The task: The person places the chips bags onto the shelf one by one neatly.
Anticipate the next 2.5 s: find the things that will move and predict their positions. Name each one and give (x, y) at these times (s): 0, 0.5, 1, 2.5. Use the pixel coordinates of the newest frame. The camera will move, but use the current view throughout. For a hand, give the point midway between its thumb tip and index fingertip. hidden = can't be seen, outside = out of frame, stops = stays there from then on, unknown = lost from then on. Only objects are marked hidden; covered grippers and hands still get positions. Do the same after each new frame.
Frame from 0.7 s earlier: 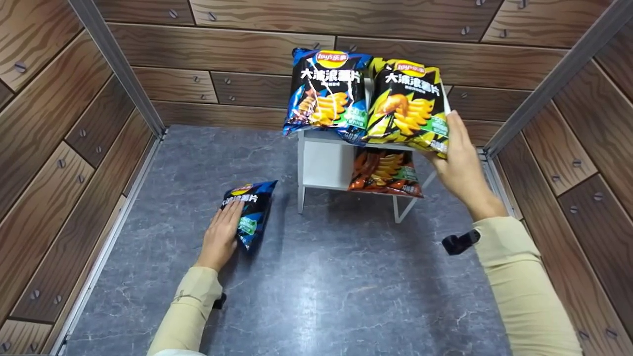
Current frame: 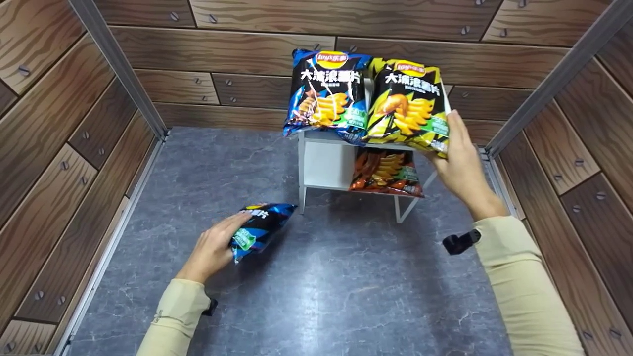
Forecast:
blue and black chips bag: (262, 226) (287, 225) (313, 209) (337, 172)
left hand: (258, 230) (285, 228) (307, 212) (343, 159)

